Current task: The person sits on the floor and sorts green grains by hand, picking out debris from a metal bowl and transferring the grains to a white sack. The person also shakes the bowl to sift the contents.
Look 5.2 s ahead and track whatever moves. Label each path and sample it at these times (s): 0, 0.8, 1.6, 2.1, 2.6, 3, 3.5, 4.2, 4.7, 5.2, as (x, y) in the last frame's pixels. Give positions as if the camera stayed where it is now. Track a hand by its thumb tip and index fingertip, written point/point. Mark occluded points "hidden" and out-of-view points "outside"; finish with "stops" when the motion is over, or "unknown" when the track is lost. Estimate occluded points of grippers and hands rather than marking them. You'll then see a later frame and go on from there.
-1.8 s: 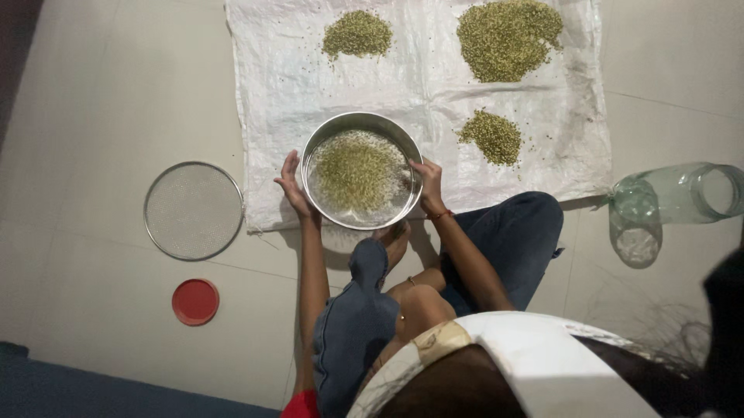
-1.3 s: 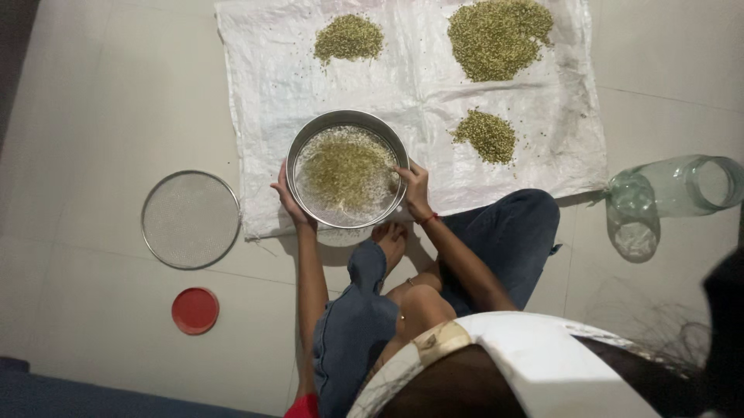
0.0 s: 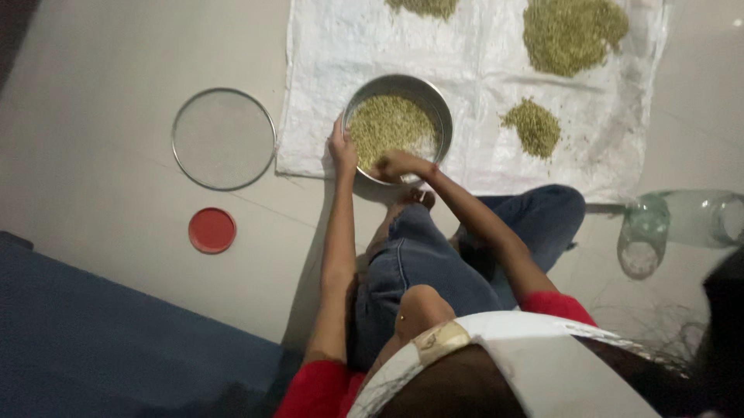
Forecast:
right hand: (379, 173)/(382, 172) (391, 112)/(406, 90) (427, 155)/(425, 152) (374, 151)/(358, 142) (391, 111)/(399, 90) (363, 134)/(349, 118) (407, 116)/(403, 100) (359, 149)/(355, 141) (429, 169)/(425, 169) (398, 106)/(402, 89)

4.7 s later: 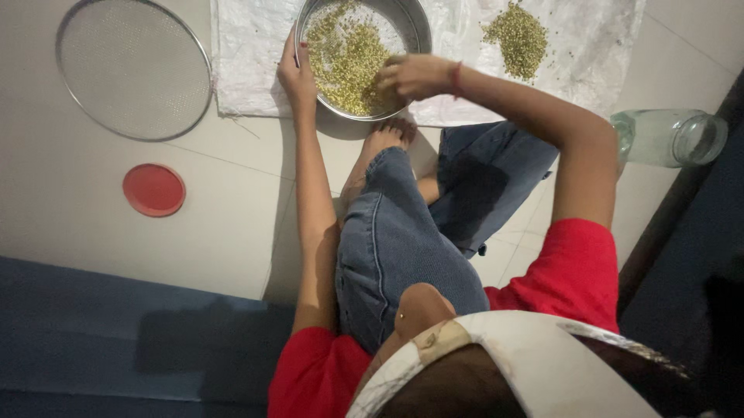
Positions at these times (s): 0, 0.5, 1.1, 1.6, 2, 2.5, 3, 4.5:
right hand: (401, 97)/(397, 97) (361, 12)/outside (405, 59)/(413, 54) (409, 86)/(413, 77) (377, 110)/(371, 118) (348, 71)/(339, 56) (403, 72)/(408, 70) (322, 31)/(313, 6)

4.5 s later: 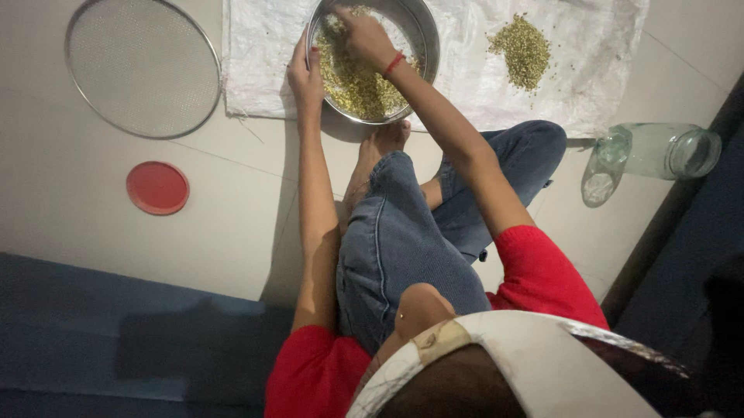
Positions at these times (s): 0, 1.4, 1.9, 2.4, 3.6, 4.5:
right hand: (335, 35)/(328, 9) (402, 74)/(394, 82) (393, 102)/(404, 100) (387, 46)/(393, 16) (354, 88)/(352, 99) (344, 64)/(327, 36)

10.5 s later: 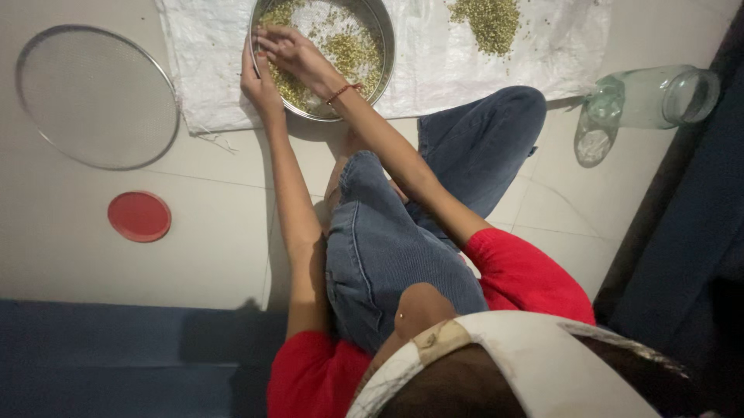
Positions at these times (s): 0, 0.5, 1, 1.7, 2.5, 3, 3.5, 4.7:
left hand: (262, 54)/(252, 38) (261, 52)/(251, 36) (263, 51)/(252, 36) (262, 52)/(250, 35) (262, 51)/(252, 35) (264, 53)/(253, 34) (260, 52)/(247, 36) (249, 48)/(238, 32)
right hand: (279, 50)/(269, 25) (346, 24)/(351, 5) (341, 30)/(361, 12) (309, 59)/(311, 20) (309, 41)/(309, 37) (340, 14)/(341, 13) (402, 22)/(408, 32) (410, 20)/(409, 14)

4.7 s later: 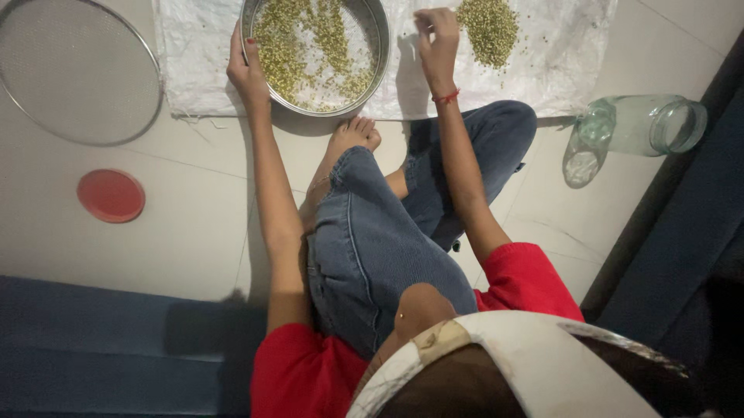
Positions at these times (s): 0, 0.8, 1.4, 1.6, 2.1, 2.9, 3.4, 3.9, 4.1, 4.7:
round steel sieve bowl: (314, 44) (316, 42) (313, 41) (313, 39) (311, 36) (311, 29) (305, 32) (309, 34) (313, 31) (317, 27)
left hand: (251, 39)/(240, 21) (250, 39)/(239, 20) (249, 38)/(237, 19) (248, 36)/(236, 17) (245, 33)/(233, 13) (245, 30)/(231, 11) (239, 32)/(226, 12) (243, 34)/(231, 13) (247, 29)/(233, 9) (247, 24)/(236, 6)
right hand: (418, 22)/(418, 16) (406, 31)/(411, 28) (404, 21)/(410, 35) (401, 22)/(404, 23) (402, 22)/(400, 13) outside (302, 96)/(325, 106) (264, 24)/(252, 51) (316, 0)/outside (259, 40)/(250, 21)

